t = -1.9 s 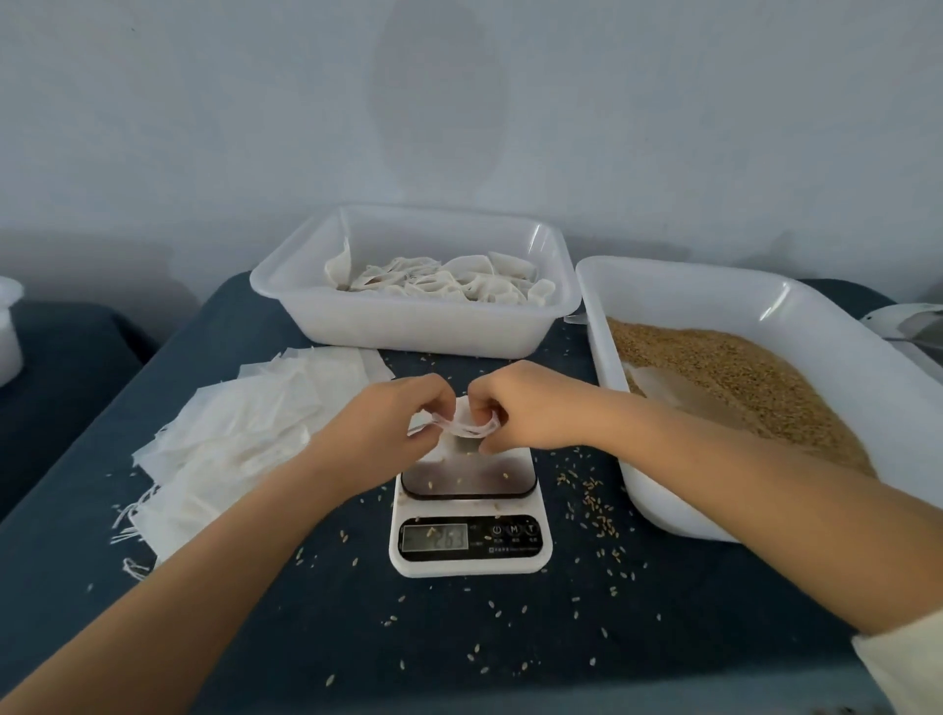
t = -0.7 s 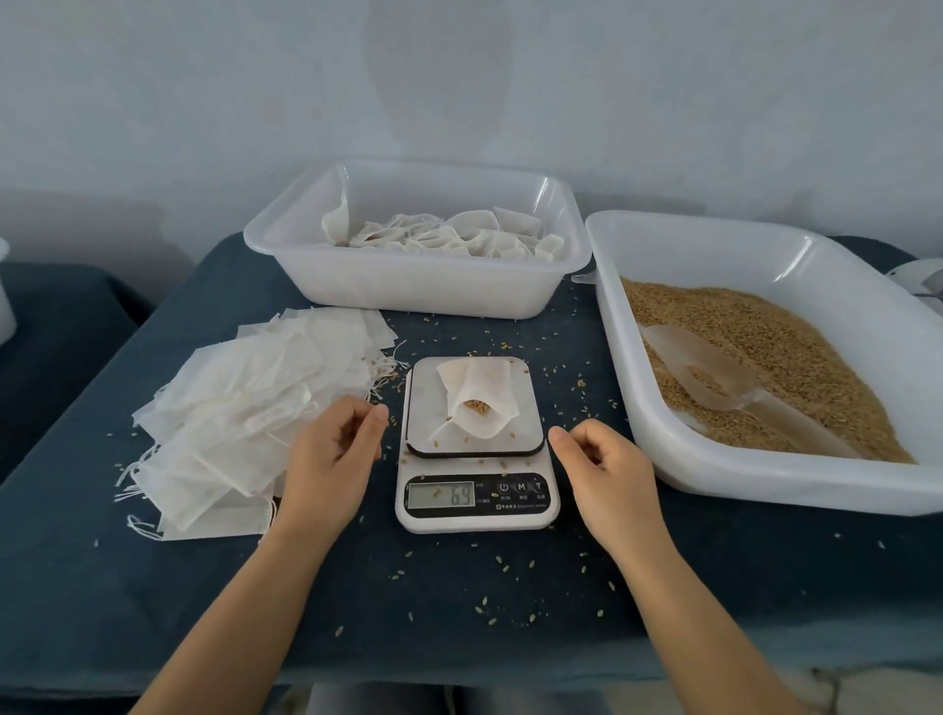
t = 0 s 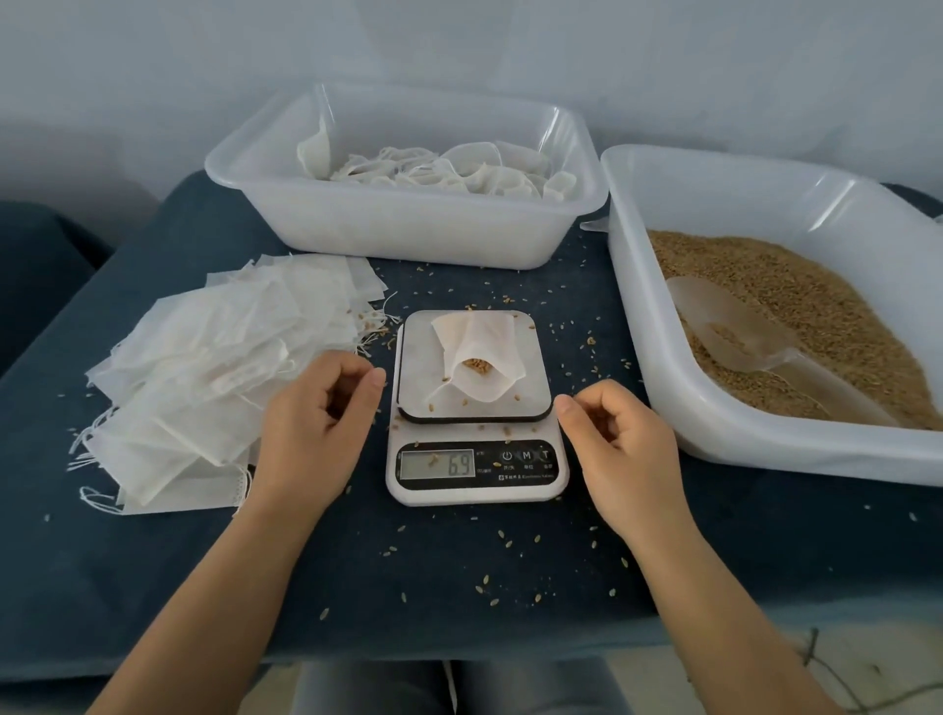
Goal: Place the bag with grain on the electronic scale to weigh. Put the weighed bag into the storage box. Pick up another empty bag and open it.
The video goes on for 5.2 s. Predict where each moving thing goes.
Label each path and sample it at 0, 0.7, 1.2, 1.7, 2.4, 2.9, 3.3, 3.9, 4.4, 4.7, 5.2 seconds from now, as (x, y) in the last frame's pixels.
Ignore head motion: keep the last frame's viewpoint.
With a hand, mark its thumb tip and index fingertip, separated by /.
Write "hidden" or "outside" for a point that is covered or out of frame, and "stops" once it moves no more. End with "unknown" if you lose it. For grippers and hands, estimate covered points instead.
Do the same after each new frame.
white drawstring bag: (479, 354) (467, 314) (457, 220) (464, 211) (454, 78) (486, 115) (504, 135) (522, 157) stops
white drawstring bag: hidden hidden hidden hidden hidden hidden hidden (276, 321) (246, 323) (236, 328) (228, 311)
left hand: (375, 370)/(381, 385) (383, 380)/(387, 388) (389, 384)/(392, 393) (391, 389)/(395, 400) (384, 393)/(390, 397) unknown
right hand: (557, 398)/(560, 423) (489, 302)/(478, 297) (502, 198)/(484, 187) (452, 173)/(469, 177) (470, 33)/(472, 32) unknown

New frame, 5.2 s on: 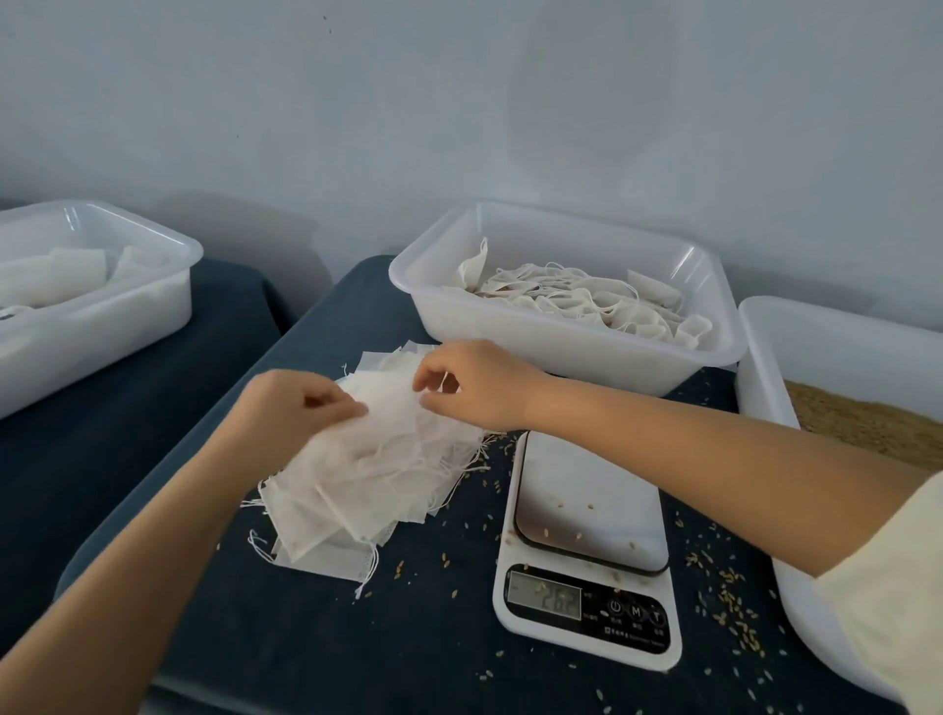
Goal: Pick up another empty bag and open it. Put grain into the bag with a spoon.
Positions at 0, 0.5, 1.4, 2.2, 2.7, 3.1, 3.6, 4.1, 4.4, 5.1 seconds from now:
white drawstring bag: (389, 401) (424, 366) (566, 485) (698, 490) (749, 519) (732, 501) (737, 499) (697, 469) (696, 456) (714, 458)
clear plastic scoop: (942, 585) (942, 585) (942, 585) (942, 585) outside outside outside (882, 429) (914, 443) outside
left hand: (365, 410)/(355, 421) (425, 293)/(411, 358) (560, 436)/(576, 438) (696, 455)/(698, 450) (745, 480)/(741, 479) (724, 461)/(725, 464) (726, 463)/(729, 463) (688, 443)/(694, 440) (678, 428)/(693, 425) (691, 424)/(705, 424)
right hand: (420, 395)/(413, 391) (391, 388)/(433, 376) (588, 443)/(555, 446) (883, 463)/(887, 484) (942, 568)/outside outside outside (861, 421)/(877, 442) (882, 444)/(885, 440) outside

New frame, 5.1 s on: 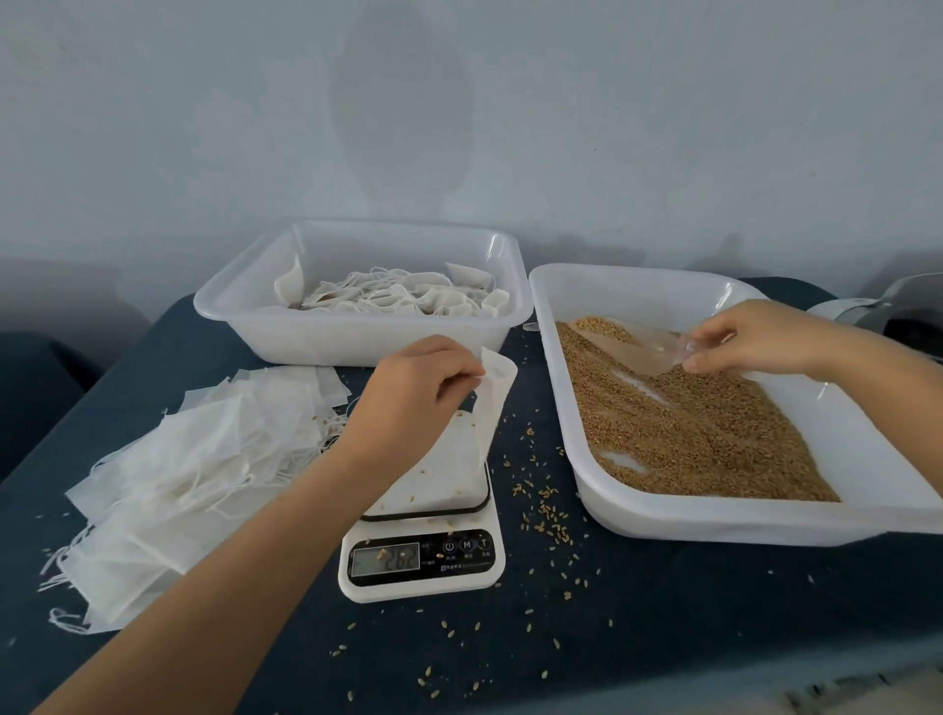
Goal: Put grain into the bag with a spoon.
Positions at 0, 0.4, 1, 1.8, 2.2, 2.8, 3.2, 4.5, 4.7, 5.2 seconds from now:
white drawstring bag: (491, 398) (483, 413) (479, 420) (489, 415) (486, 418) (473, 424) (462, 426) (471, 436) stops
clear plastic scoop: (648, 349) (605, 353) (586, 370) (598, 373) (604, 374) (592, 375) (580, 370) stops
left hand: (470, 375)/(480, 372) (447, 403)/(469, 401) (472, 392)/(469, 391) (482, 392)/(486, 396) (502, 378)/(509, 377) (502, 389)/(506, 385) (496, 394)/(499, 390) (496, 398)/(500, 393) stops
right hand: (679, 369)/(673, 349) (660, 370)/(633, 348) (650, 386)/(617, 363) (660, 387)/(629, 363) (663, 385)/(633, 363) (640, 380)/(614, 363) (625, 369)/(605, 354) (617, 353)/(590, 334) stops

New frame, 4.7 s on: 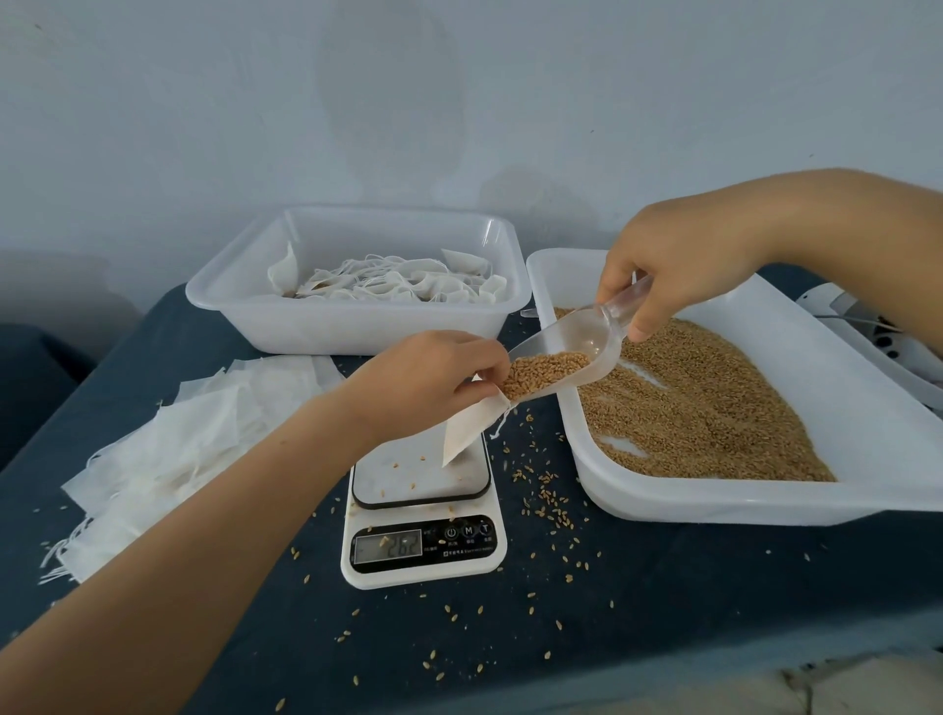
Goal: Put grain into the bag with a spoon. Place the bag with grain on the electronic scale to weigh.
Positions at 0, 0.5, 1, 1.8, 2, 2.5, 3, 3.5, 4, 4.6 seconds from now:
white drawstring bag: (473, 423) (476, 425) (477, 426) (480, 425) (481, 425) (481, 423) (493, 404) (465, 405) (459, 408) (455, 391)
clear plastic scoop: (575, 349) (575, 351) (575, 350) (578, 349) (579, 348) (590, 357) (599, 360) (692, 371) (668, 400) (644, 404)
left hand: (496, 385)/(499, 382) (498, 388)/(501, 386) (497, 388)/(500, 386) (502, 387)/(503, 387) (503, 387)/(501, 387) (494, 383)/(496, 383) (490, 367)/(490, 367) (453, 373)/(453, 369) (445, 378)/(445, 376) (431, 355)/(428, 345)
right hand: (619, 336)/(592, 317) (619, 337)/(592, 317) (620, 334)/(593, 315) (622, 333)/(597, 313) (626, 331)/(599, 308) (637, 355)/(609, 335) (652, 385)/(620, 352) (762, 358)/(747, 365) (686, 419)/(704, 427) (465, 424)/(418, 304)

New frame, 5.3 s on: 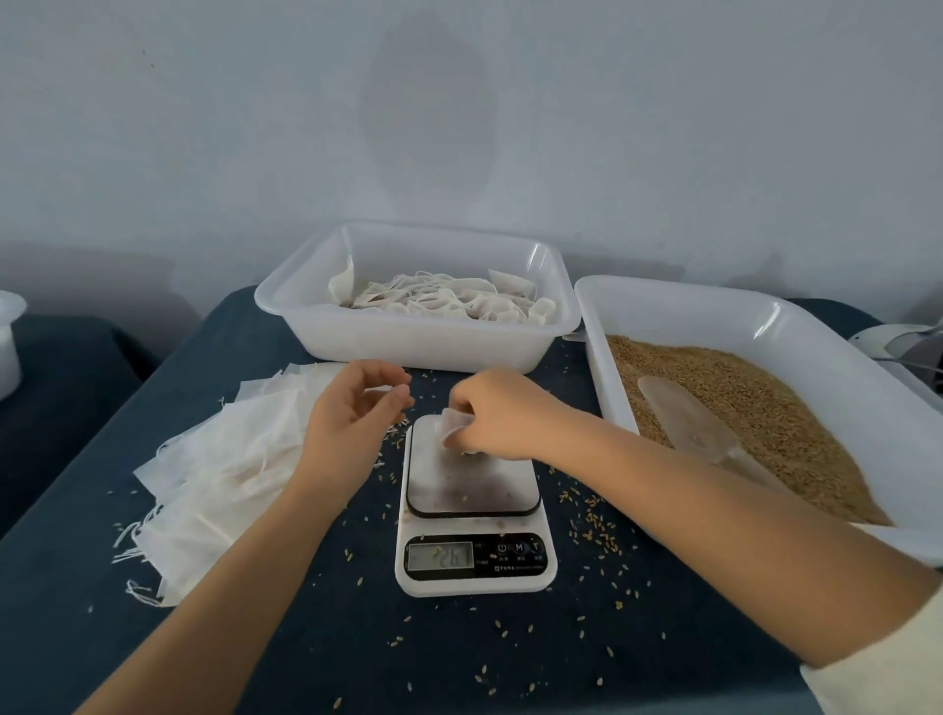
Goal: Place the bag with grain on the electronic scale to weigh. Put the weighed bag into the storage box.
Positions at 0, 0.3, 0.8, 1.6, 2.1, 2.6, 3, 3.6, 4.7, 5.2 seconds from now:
white drawstring bag: (458, 435) (457, 467) (453, 464) (453, 464) (462, 402) (481, 359) (485, 369) (495, 269) (461, 266) (468, 270)
left hand: (399, 388)/(403, 377) (391, 416)/(399, 407) (384, 448)/(389, 443) (382, 455)/(398, 446) (383, 455)/(395, 449) (382, 454)/(394, 449) (381, 454)/(395, 449) (395, 412)/(402, 403) (398, 418)/(405, 408) (410, 423)/(419, 416)
right hand: (445, 433)/(470, 429) (447, 436)/(456, 424) (545, 438)/(547, 467) (462, 526)/(456, 444) (475, 357)/(469, 366) (500, 344)/(457, 311) (476, 348)/(484, 344) (487, 248)/(496, 252) (472, 258)/(459, 252) (325, 359)/(328, 362)

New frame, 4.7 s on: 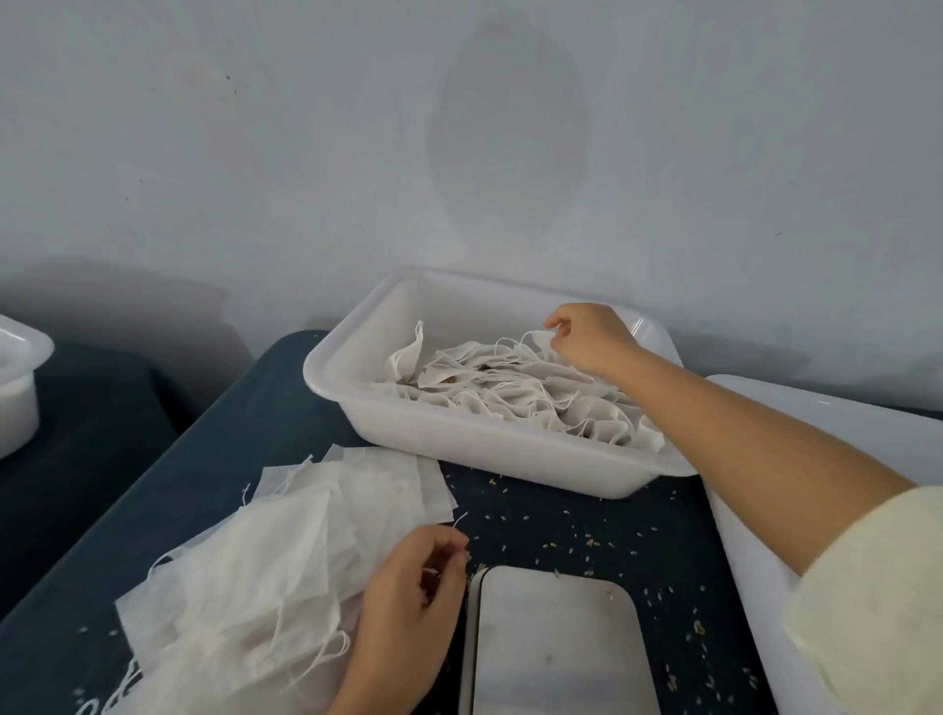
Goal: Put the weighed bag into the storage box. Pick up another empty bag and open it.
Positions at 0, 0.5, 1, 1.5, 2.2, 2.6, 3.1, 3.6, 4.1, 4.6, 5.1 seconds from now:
white drawstring bag: hidden hidden (251, 606) (250, 626) (317, 651) (531, 660) (560, 639) (596, 698) (649, 695) (704, 685) (697, 685)
clear plastic scoop: (920, 669) (920, 669) (920, 669) (920, 669) (920, 669) (920, 669) (920, 669) (920, 669) (920, 669) (912, 655) outside
white drawstring bag: hidden hidden hidden hidden (268, 605) (448, 621) (303, 569) stops
left hand: (459, 560)/(472, 555) (484, 607)/(497, 595) outside outside (288, 653)/(305, 582) (466, 659)/(461, 639) (251, 617)/(274, 612) outside/(629, 710) (611, 685)/(612, 689) (662, 656)/(675, 653) (648, 662)/(678, 669)
right hand: (564, 337)/(547, 325) (378, 493)/(381, 496) (247, 595)/(255, 586) (240, 655)/(261, 599) (344, 638)/(348, 646) (556, 617)/(562, 621) (606, 615)/(607, 602) (605, 659)/(596, 665) (671, 692)/(667, 690) outside outside

